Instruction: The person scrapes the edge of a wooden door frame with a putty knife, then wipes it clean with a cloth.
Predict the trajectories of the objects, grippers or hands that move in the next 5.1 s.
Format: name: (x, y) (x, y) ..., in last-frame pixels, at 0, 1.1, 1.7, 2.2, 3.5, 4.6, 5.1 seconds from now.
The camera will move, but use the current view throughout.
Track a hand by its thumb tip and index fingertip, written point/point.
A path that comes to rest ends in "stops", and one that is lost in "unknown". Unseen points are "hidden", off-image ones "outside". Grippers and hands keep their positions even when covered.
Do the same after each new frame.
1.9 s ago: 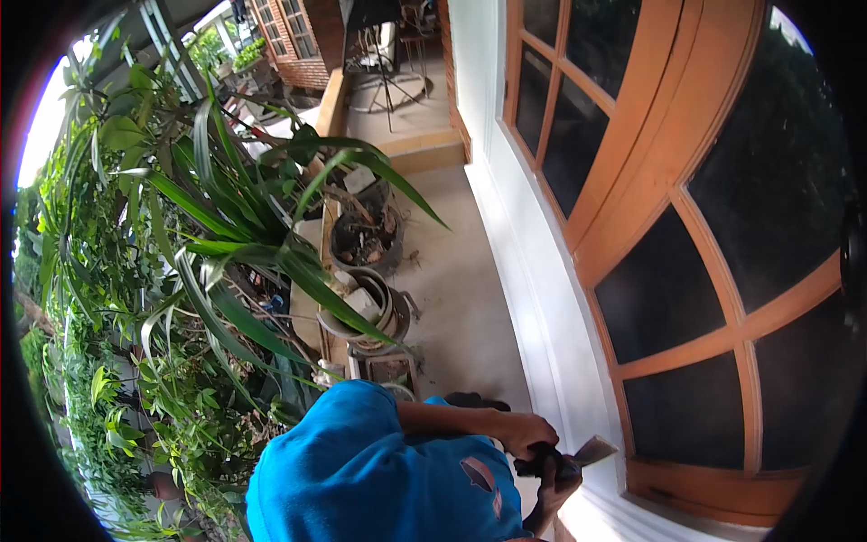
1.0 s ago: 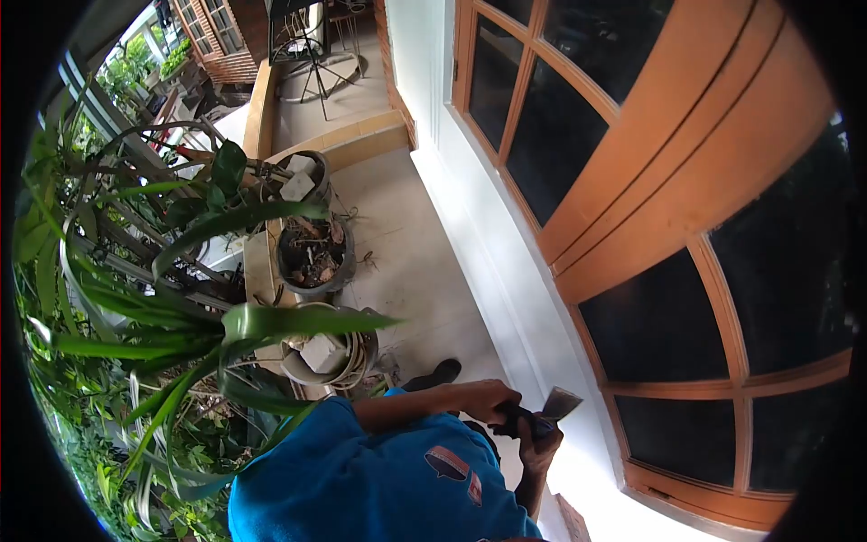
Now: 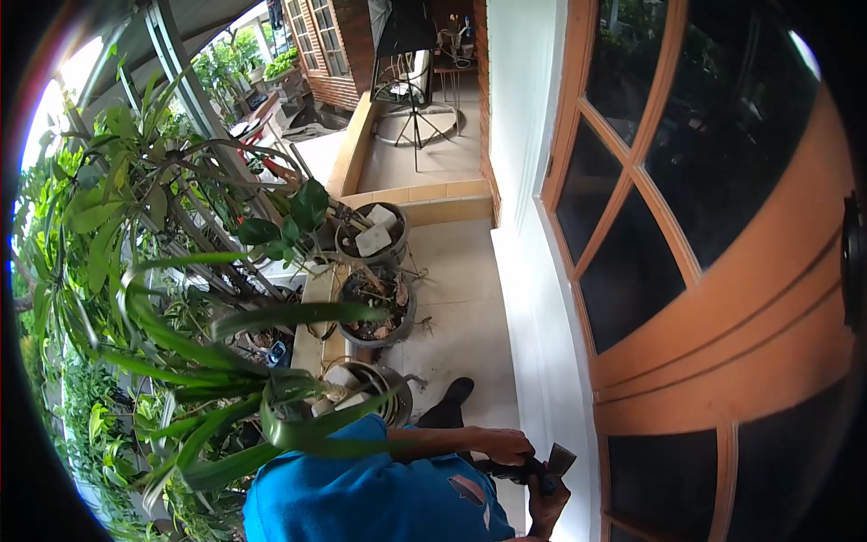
dark gray cloth: (516, 470) (501, 309) (530, 358) (529, 348) (481, 461) (435, 385) (388, 336)
putty knife with blue handle: (555, 467) (522, 346) (500, 380) (482, 407) (430, 446) (403, 346) (386, 319)
left hand: (519, 462)/(525, 460) (490, 310)/(499, 310) (522, 352)/(526, 355) (524, 337)/(530, 340) (486, 452)/(486, 456) (445, 383)/(433, 387) (399, 334)/(391, 336)
right hand: (531, 482)/(544, 474) (516, 359)/(523, 364) (507, 410)/(510, 410) (478, 398)/(477, 404) (427, 436)/(421, 438) (407, 342)/(405, 345) (388, 311)/(387, 315)

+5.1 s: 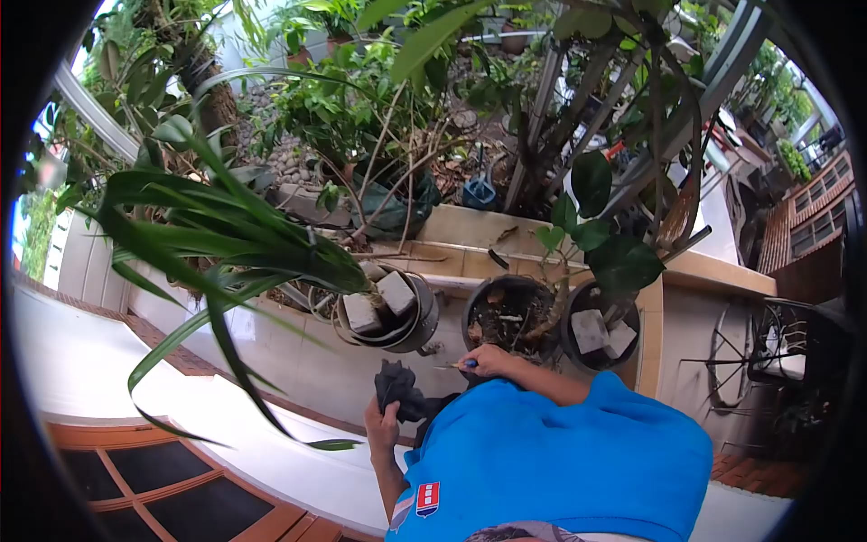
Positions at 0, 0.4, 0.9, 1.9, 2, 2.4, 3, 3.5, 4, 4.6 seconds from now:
dark gray cloth: (398, 389) (445, 384) (442, 396) (460, 391) (460, 390) (458, 386) (455, 382) (460, 379) stops
putty knife with blue handle: (455, 366) (472, 357) (469, 363) (483, 361) (482, 361) (478, 358) (477, 355) (480, 353) stops
left hand: (395, 402)/(398, 391) (439, 398)/(442, 391) (439, 408)/(440, 401) (457, 403)/(458, 396) (457, 402)/(458, 394) (454, 398)/(456, 393) (454, 394)/(456, 387) (459, 392)/(460, 384) stops
right hand: (462, 371)/(461, 366) (476, 362)/(474, 356) (474, 368)/(476, 366) (500, 370)/(496, 362) (499, 370)/(496, 362) (495, 366)/(493, 358) (494, 364)/(491, 356) (498, 363)/(494, 354) (502, 361)/(503, 354) (496, 354)/(497, 348)

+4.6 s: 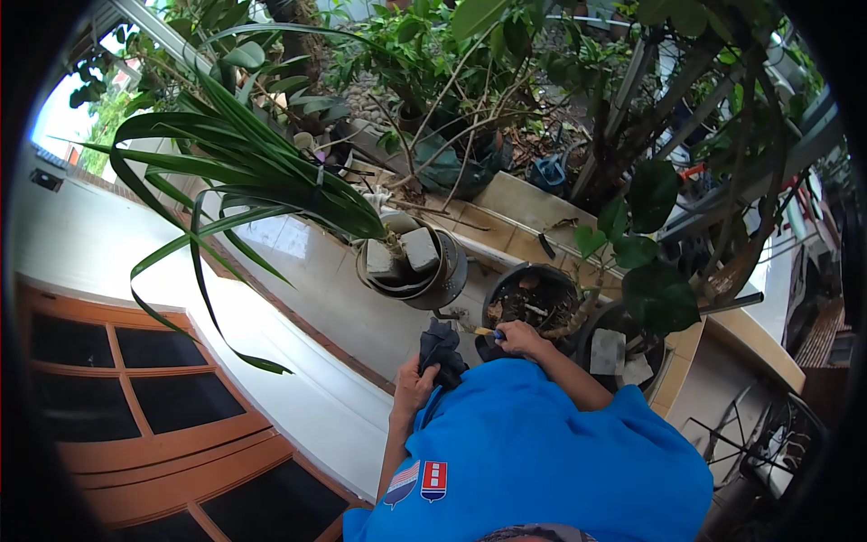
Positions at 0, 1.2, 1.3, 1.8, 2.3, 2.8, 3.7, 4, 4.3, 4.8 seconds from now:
dark gray cloth: (440, 351) (441, 347) (440, 346) (433, 339) (447, 338) (443, 343) (439, 349) (418, 357) (370, 362) (285, 353)
putty knife with blue handle: (485, 332) (486, 324) (483, 321) (469, 307) (462, 313) (460, 313) (455, 315) (435, 325) (407, 327) (316, 330)
left hand: (436, 364)/(439, 354) (439, 362)/(440, 353) (437, 361)/(438, 352) (434, 360)/(435, 347) (448, 370)/(449, 342) (438, 364)/(439, 340) (433, 369)/(431, 346) (418, 370)/(418, 353) (365, 370)/(367, 360) (283, 358)/(286, 352)
right hand: (496, 343)/(500, 336) (493, 339)/(493, 334) (487, 340)/(489, 336) (463, 345)/(453, 324) (456, 356)/(446, 337) (448, 350)/(442, 339) (446, 355)/(441, 345) (434, 365)/(426, 353) (412, 360)/(408, 346) (330, 348)/(326, 336)

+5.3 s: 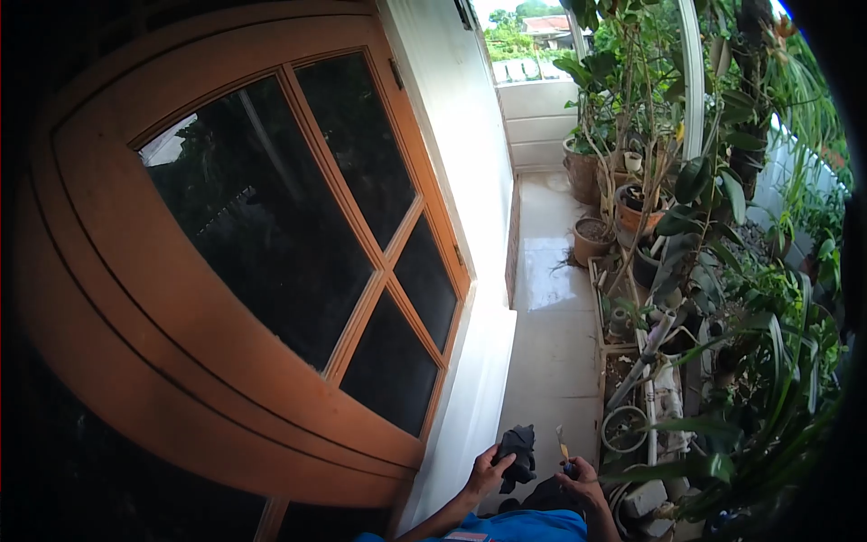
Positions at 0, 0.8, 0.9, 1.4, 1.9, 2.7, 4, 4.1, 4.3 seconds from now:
dark gray cloth: (516, 454) (571, 321) (570, 320) (547, 267) (497, 216) (420, 145) (410, 67) (409, 76) (404, 58)
putty knife with blue handle: (565, 453) (615, 316) (625, 313) (584, 272) (548, 249) (551, 237) (542, 235) stops
left hand: (514, 453)/(517, 446) (567, 315)/(569, 322) (567, 319)/(567, 320) (542, 262)/(546, 268) (486, 218)/(486, 219) (435, 160)/(425, 145) (417, 87)/(410, 63) (416, 93)/(408, 70) (413, 81)/(404, 61)
right hand: (555, 474)/(562, 465) (611, 332)/(613, 328) (614, 323)/(616, 323) (575, 282)/(576, 284) (542, 261)/(545, 263) (551, 248)/(553, 250) stops

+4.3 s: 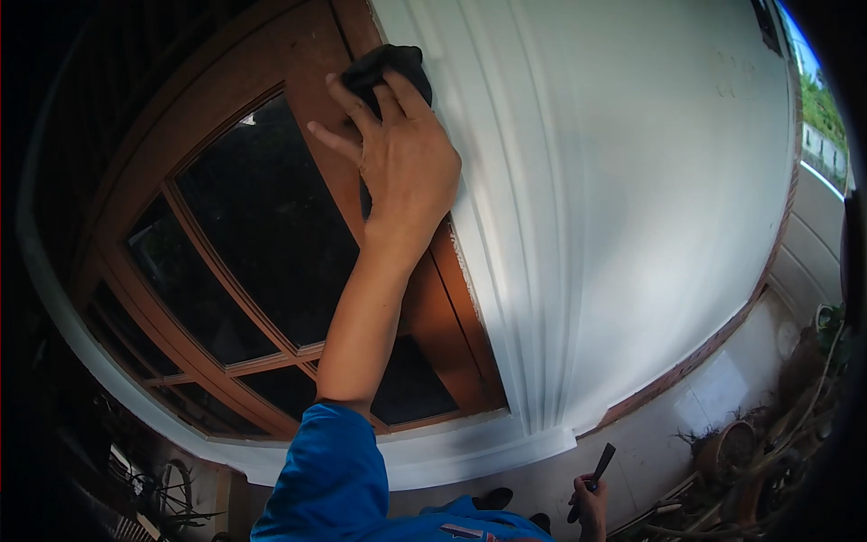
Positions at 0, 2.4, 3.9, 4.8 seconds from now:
dark gray cloth: (389, 76) hidden (708, 513) (579, 512)
putty knife with blue handle: (600, 467) hidden (608, 485) outside

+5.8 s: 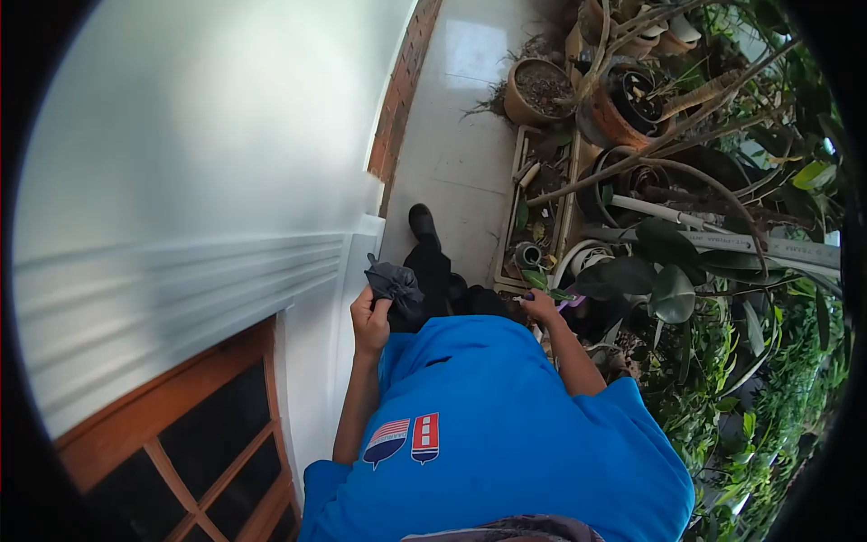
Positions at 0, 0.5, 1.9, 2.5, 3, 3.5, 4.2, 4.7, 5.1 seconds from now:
dark gray cloth: (394, 285) (387, 129) outside outside outside (427, 43) (439, 52) (377, 163) (345, 217)
putty knife with blue handle: (522, 294) hidden (565, 96) (564, 79) (557, 114) (548, 156) (548, 131) (506, 156) (503, 184)
left hand: (387, 294)/(396, 283) (379, 137)/(390, 129) outside outside outside (426, 39)/(425, 41) (443, 58)/(442, 57) (378, 161)/(382, 159) (348, 228)/(347, 205)
right hand: (521, 302)/(526, 298) (525, 241)/(533, 243) (559, 99)/(562, 105) (556, 82)/(559, 87) (548, 144)/(558, 149) (544, 159)/(553, 164) (547, 145)/(554, 149) (503, 172)/(511, 177) (503, 206)/(509, 201)

